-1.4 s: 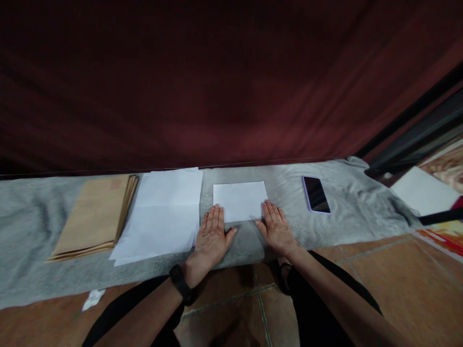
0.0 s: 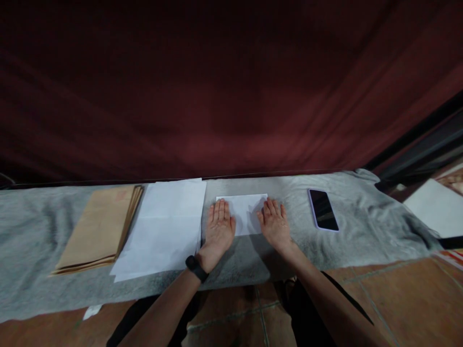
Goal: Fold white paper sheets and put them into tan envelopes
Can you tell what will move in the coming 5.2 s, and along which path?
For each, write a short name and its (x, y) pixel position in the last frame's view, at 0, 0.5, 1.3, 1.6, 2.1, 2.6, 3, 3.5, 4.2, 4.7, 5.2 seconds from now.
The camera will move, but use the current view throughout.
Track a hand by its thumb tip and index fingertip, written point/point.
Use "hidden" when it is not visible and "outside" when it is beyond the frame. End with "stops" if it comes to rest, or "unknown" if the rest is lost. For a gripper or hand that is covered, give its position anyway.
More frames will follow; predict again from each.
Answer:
left hand: (233, 219)/(228, 203) (240, 212)/(240, 198) (230, 213)/(225, 199) (233, 218)/(229, 201) (245, 238)/(244, 218) (230, 233)/(226, 215) (244, 228)/(242, 211) (243, 221)/(242, 207) (242, 214)/(242, 199) (233, 213)/(229, 198) (231, 215)/(225, 200)
right hand: (258, 214)/(262, 203) (242, 210)/(242, 199) (254, 211)/(260, 198) (259, 215)/(263, 200) (250, 237)/(252, 217) (263, 229)/(269, 211) (255, 224)/(256, 209) (250, 221)/(248, 208) (244, 212)/(244, 200) (255, 211)/(260, 197) (267, 213)/(272, 203)

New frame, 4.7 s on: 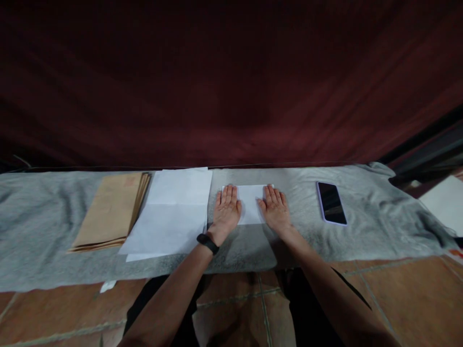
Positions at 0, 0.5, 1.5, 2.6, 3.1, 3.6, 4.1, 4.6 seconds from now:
folded white paper sheet: (250, 204) (250, 205) (262, 185) (275, 188) (280, 187) (267, 190) (259, 203) (258, 205)
left hand: (238, 202)/(235, 188) (237, 204)/(230, 189) (241, 195)/(233, 181) (230, 183)/(228, 178) (241, 189)/(244, 186) (246, 203)/(242, 191) (237, 211)/(241, 196) (264, 228)/(261, 206)
right hand: (260, 201)/(266, 188) (273, 204)/(278, 194) (289, 187)/(285, 189) (289, 193)/(288, 193) (286, 195)/(280, 195) (284, 195)/(282, 196) (283, 207)/(283, 211) (284, 208)/(284, 211)

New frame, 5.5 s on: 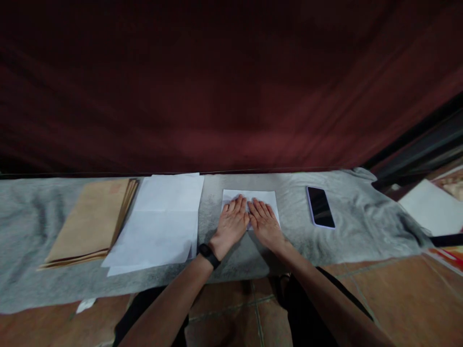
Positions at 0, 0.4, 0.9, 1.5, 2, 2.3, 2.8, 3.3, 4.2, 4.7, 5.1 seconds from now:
folded white paper sheet: (250, 209) (250, 209) (250, 209) (250, 209) (250, 209) (250, 209) (251, 209) (243, 206) (242, 221) (239, 214) (239, 211)
left hand: (245, 214)/(246, 199) (245, 209)/(247, 195) (242, 209)/(239, 194) (244, 213)/(242, 197) (241, 220)/(236, 204) (237, 221)/(229, 206) (237, 220)/(230, 206) (221, 194)/(229, 191) (252, 262)/(258, 232) (225, 228)/(227, 231) (222, 215)/(221, 221)
right hand: (252, 217)/(249, 204) (252, 211)/(249, 199) (257, 208)/(259, 195) (261, 210)/(263, 197) (264, 214)/(270, 201) (275, 212)/(279, 201) (273, 210)/(273, 215) (265, 225)/(253, 222) (252, 242)/(243, 243) (257, 220)/(253, 221) (258, 211)/(257, 216)

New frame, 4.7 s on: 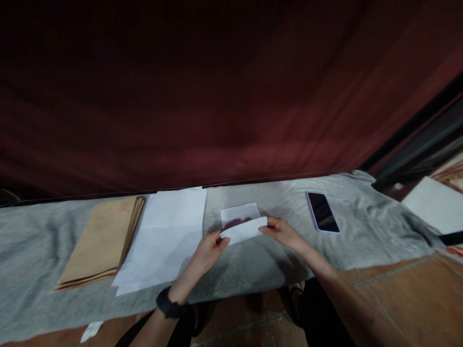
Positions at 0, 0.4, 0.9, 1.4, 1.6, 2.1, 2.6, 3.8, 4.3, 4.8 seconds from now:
left hand: (229, 239)/(231, 242) (225, 226)/(225, 233) (226, 227)/(226, 230) (225, 224)/(225, 225) (224, 222)/(223, 222) (224, 220)/(221, 219) (238, 220)/(236, 209) (240, 228)/(234, 213) (237, 229)/(234, 213) (241, 230)/(239, 213)
right hand: (260, 229)/(257, 230) (261, 220)/(260, 225) (261, 220)/(260, 223) (261, 219)/(261, 222) (260, 217)/(261, 220) (258, 213)/(258, 208) (243, 226)/(240, 211) (260, 219)/(259, 205) (248, 229)/(245, 214) (254, 225)/(253, 211)

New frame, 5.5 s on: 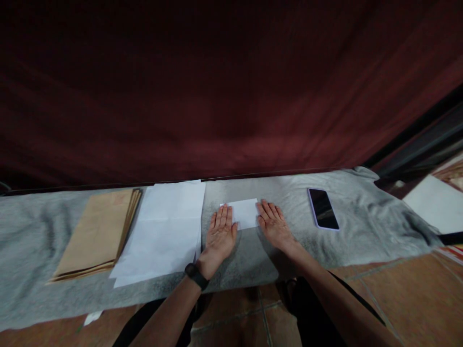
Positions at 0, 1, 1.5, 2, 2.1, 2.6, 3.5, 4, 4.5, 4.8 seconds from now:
folded white paper sheet: (240, 215) (240, 215) (239, 215) (239, 215) (239, 215) (242, 205) (247, 214) stops
left hand: (234, 224)/(230, 209) (227, 223)/(224, 207) (226, 217)/(221, 204) (226, 217)/(217, 206) (226, 217)/(218, 208) (229, 204)/(231, 203) (231, 207)/(232, 195) (256, 231)/(255, 215) (242, 232)/(241, 214) (241, 229)/(238, 213)
right hand: (261, 219)/(258, 206) (251, 224)/(253, 206) (251, 223)/(253, 207) (251, 223)/(253, 207) (251, 223)/(253, 207) (251, 219)/(246, 207) (260, 219)/(262, 222) (267, 220)/(266, 221) (247, 226)/(245, 212) (250, 225)/(250, 209)

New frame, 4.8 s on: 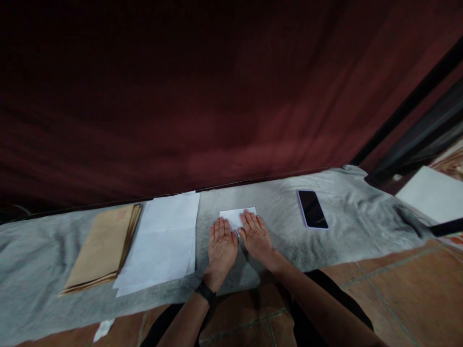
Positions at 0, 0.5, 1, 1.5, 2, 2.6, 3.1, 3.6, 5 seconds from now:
left hand: (233, 235)/(230, 220) (235, 229)/(233, 214) (240, 230)/(234, 215) (237, 232)/(235, 215) (233, 230)/(228, 216) (238, 231)/(235, 216) (237, 231)/(234, 216) (237, 228)/(235, 213) (225, 229)/(220, 215)
right hand: (242, 230)/(241, 216) (246, 227)/(245, 214) (255, 224)/(255, 210) (240, 232)/(238, 218) (249, 228)/(249, 214) (252, 228)/(250, 214) (247, 229)/(245, 215) (245, 229)/(241, 216) (250, 227)/(250, 213)

